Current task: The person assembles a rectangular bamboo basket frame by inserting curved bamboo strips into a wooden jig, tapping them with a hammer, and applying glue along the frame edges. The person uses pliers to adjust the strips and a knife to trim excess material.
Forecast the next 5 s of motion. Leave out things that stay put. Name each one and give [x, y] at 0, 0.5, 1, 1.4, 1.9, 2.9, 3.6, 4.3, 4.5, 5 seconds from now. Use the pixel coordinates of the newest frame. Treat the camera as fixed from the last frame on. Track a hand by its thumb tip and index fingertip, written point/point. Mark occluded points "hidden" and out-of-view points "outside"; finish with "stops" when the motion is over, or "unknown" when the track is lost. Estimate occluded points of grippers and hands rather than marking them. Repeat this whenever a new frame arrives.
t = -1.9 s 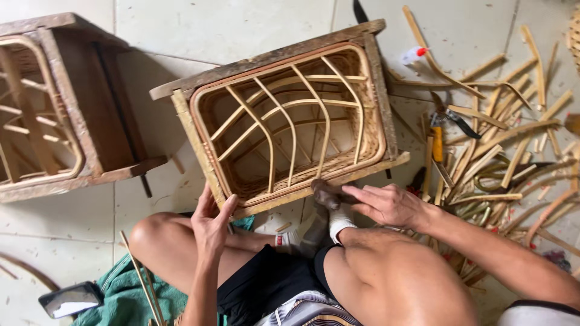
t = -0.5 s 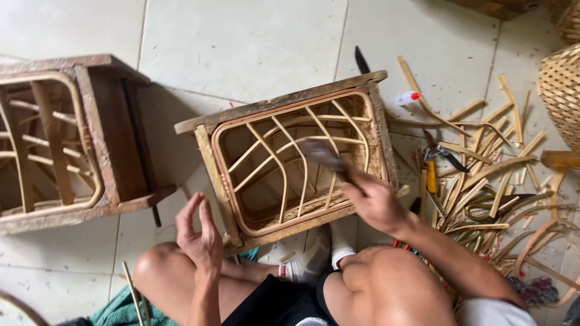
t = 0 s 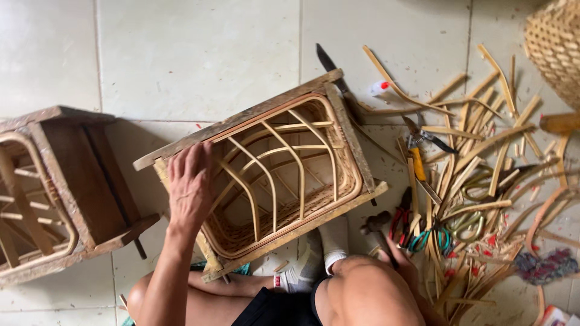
wooden jig holding a bamboo basket: [267, 177] [263, 181] [262, 181] [261, 179] [259, 182] [269, 166] [265, 171] [258, 174] [256, 170] [268, 169]
hammer: [384, 240] [372, 241] [371, 235] stops
knife with a wooden handle: [337, 80] [337, 80] [337, 80] [337, 80] [337, 80] [364, 64] [307, 97] [303, 85] [289, 84] [341, 67]
left hand: [200, 171]/[208, 140] [196, 170]/[191, 158] [183, 177]/[184, 169] [183, 166]/[179, 166] [176, 159]/[177, 166] [194, 162]/[187, 147] [215, 152]/[205, 134] [203, 152]/[182, 130] [199, 232]/[168, 226] [261, 246]/[261, 253]
right hand: [382, 246]/[389, 233] [371, 255]/[377, 244] [437, 243]/[450, 235] [429, 247]/[439, 239] [454, 191]/[455, 182] [361, 73]/[366, 63] [278, 106]/[275, 110] [279, 98]/[274, 105] [282, 91]/[278, 89] [322, 77]/[328, 68]

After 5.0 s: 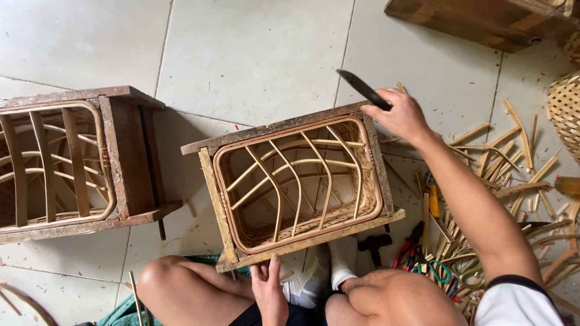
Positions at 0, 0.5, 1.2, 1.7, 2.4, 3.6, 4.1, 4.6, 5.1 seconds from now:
wooden jig holding a bamboo basket: [295, 184] [281, 128] [267, 148] [269, 147] [272, 137] [267, 147] [269, 144] stops
hammer: [376, 254] [376, 254] [376, 254] [376, 254] [376, 254] [376, 254] [383, 259] [380, 221] [379, 198]
knife with a wooden handle: [381, 103] [399, 126] [375, 220] [376, 218] [376, 209] [394, 206] stops
left hand: [272, 257]/[270, 264] [245, 161]/[207, 146] [242, 218]/[230, 199] [243, 219]/[231, 200] [246, 218]/[238, 205] [287, 243]/[278, 225] [275, 247]/[288, 228] [274, 248]/[289, 226] [276, 245]/[289, 223]
right hand: [363, 109]/[368, 102] [379, 121]/[389, 128] [361, 222]/[369, 231] [362, 218]/[370, 230] [365, 207]/[362, 200] [365, 308]/[364, 286] [376, 308]/[375, 292] [385, 239]/[385, 220] [382, 215]/[382, 196]

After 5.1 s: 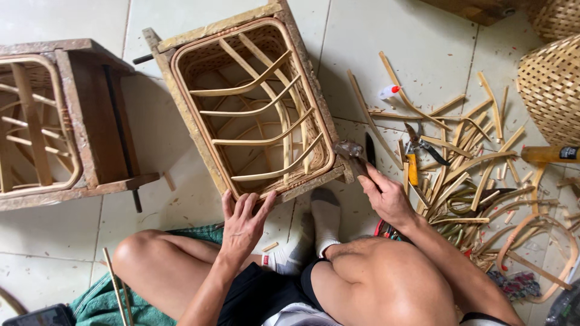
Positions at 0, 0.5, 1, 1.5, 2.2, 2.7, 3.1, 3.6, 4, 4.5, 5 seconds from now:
wooden jig holding a bamboo basket: [252, 107] [255, 105] [259, 104] [262, 106] [261, 115] [249, 113] [241, 116] [237, 138] [246, 141] [255, 138] [258, 136]
hammer: [360, 166] [327, 192] [234, 188] [218, 141] [181, 47] [347, 98] [412, 219] [424, 223] [413, 201] stops
red-handled pliers: [384, 228] [384, 228] [384, 228] [384, 228] [384, 228] [384, 228] [384, 228] [384, 228] [393, 221] [395, 214] [388, 204]
left hand: [259, 212]/[272, 189] [228, 194]/[220, 179] [209, 201]/[221, 182] [225, 193]/[224, 180] [238, 194]/[223, 183] [270, 211]/[254, 192] [263, 220]/[250, 203] [260, 242]/[249, 221] [209, 216]/[203, 206] [181, 100]/[162, 92] [189, 88]/[138, 67]
right hand: [363, 179]/[363, 160] [343, 205]/[335, 182] [260, 202]/[245, 176] [240, 153]/[229, 131] [189, 58]/[190, 53] [350, 120]/[357, 101] [394, 221]/[406, 213] [393, 233]/[400, 226] [384, 232]/[396, 224] [343, 262]/[344, 245] [364, 248]/[360, 237]

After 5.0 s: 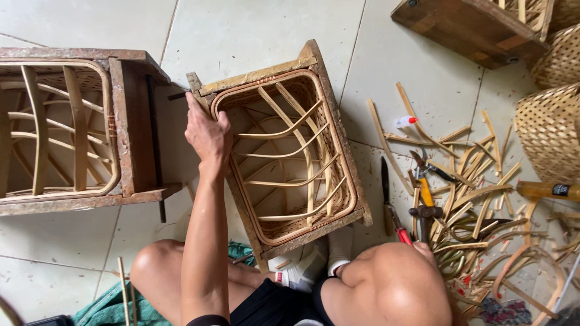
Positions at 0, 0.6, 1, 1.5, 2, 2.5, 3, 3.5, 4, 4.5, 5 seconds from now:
wooden jig holding a bamboo basket: [283, 156] [283, 158] [285, 158] [285, 160] [285, 159] [286, 160] [286, 159] [285, 159] [281, 160] [265, 167] [255, 169]
red-handled pliers: [401, 231] [272, 121] [248, 112] [244, 112] [240, 109] [254, 114] [245, 113] [291, 114] [258, 105] [394, 172] [362, 165]
left hand: [223, 105]/[178, 81] [223, 108]/[181, 85] [226, 112]/[186, 88] [228, 115]/[186, 92] [227, 117]/[187, 93] [225, 112]/[186, 90] [225, 110]/[185, 88] [217, 103]/[193, 92] [218, 120]/[204, 104] [227, 210]/[210, 188] [222, 234]/[208, 214]
right hand: [373, 272]/[369, 261] [294, 146]/[280, 141] [262, 130]/[277, 138] [262, 133]/[273, 134] [268, 132]/[282, 131] [269, 136]/[263, 140] [257, 135]/[262, 143] [299, 135]/[316, 146] [253, 116]/[280, 132] [383, 185]/[386, 189] [392, 145]/[402, 145]

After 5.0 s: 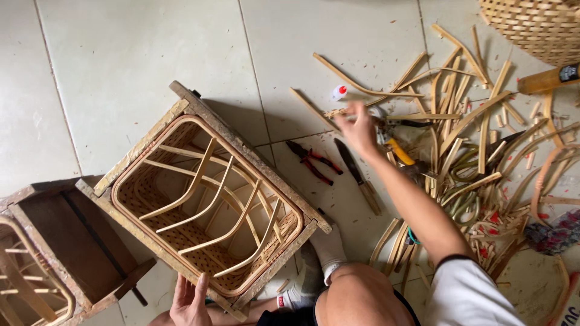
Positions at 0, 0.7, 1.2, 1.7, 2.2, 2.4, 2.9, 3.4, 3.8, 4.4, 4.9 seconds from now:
wooden jig holding a bamboo basket: [207, 205] [220, 188] [226, 187] [228, 185] [227, 187] [227, 187] [225, 190] [227, 193] [223, 195] [220, 196] [218, 197]
small white glue bottle with a red tip: [339, 92] [238, 96] [140, 144] [129, 144] [115, 145] [119, 142] [134, 135] [151, 122] [171, 106] [177, 98] [227, 94]
left hand: [204, 279]/[186, 265] [158, 245]/[162, 233] [141, 179]/[98, 178] [143, 178]/[99, 177] [144, 179]/[99, 178] [144, 179]/[99, 178] [142, 180]/[97, 179] [142, 181]/[98, 180] [140, 183]/[97, 182] [138, 183]/[87, 183] [137, 186]/[95, 181]
right hand: [332, 113]/[346, 106] [244, 109]/[239, 87] [162, 143]/[139, 128] [152, 139]/[127, 127] [123, 134]/[120, 126] [128, 130]/[123, 122] [146, 122]/[141, 115] [163, 108]/[146, 100] [183, 100]/[170, 89] [185, 89]/[172, 77] [233, 109]/[241, 92]

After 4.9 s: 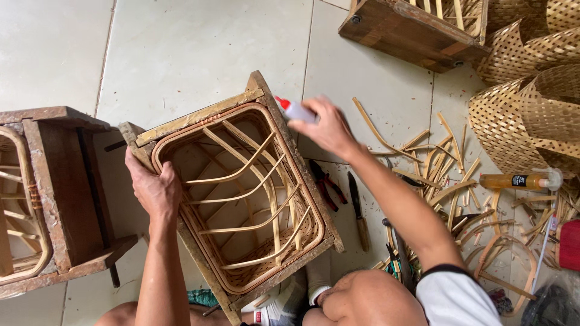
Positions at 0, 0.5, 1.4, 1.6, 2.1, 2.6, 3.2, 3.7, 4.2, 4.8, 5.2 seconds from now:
wooden jig holding a bamboo basket: [237, 197] [235, 198] [234, 195] [233, 196] [231, 194] [231, 194] [228, 191] [228, 190] [228, 186] stops
small white glue bottle with a red tip: [297, 111] [294, 147] [303, 171] [308, 180] [314, 197] [320, 211] [330, 233] [339, 257] [343, 244] [340, 240] [326, 248]
left hand: [166, 161]/[126, 141] [162, 161]/[123, 142] [163, 160]/[123, 139] [164, 158]/[122, 138] [162, 161]/[126, 137] [164, 160]/[126, 136] [163, 157]/[126, 132] [165, 153]/[126, 129] [221, 285]/[198, 265] [235, 292]/[209, 273] [242, 290]/[211, 271]
right hand: [292, 125]/[301, 113] [292, 145]/[291, 153] [302, 173]/[304, 179] [307, 181]/[309, 188] [314, 199]/[317, 206] [319, 213]/[323, 220] [330, 235]/[332, 240] [340, 259]/[341, 264] [350, 250]/[342, 232] [350, 243]/[342, 228] [336, 254]/[326, 237]

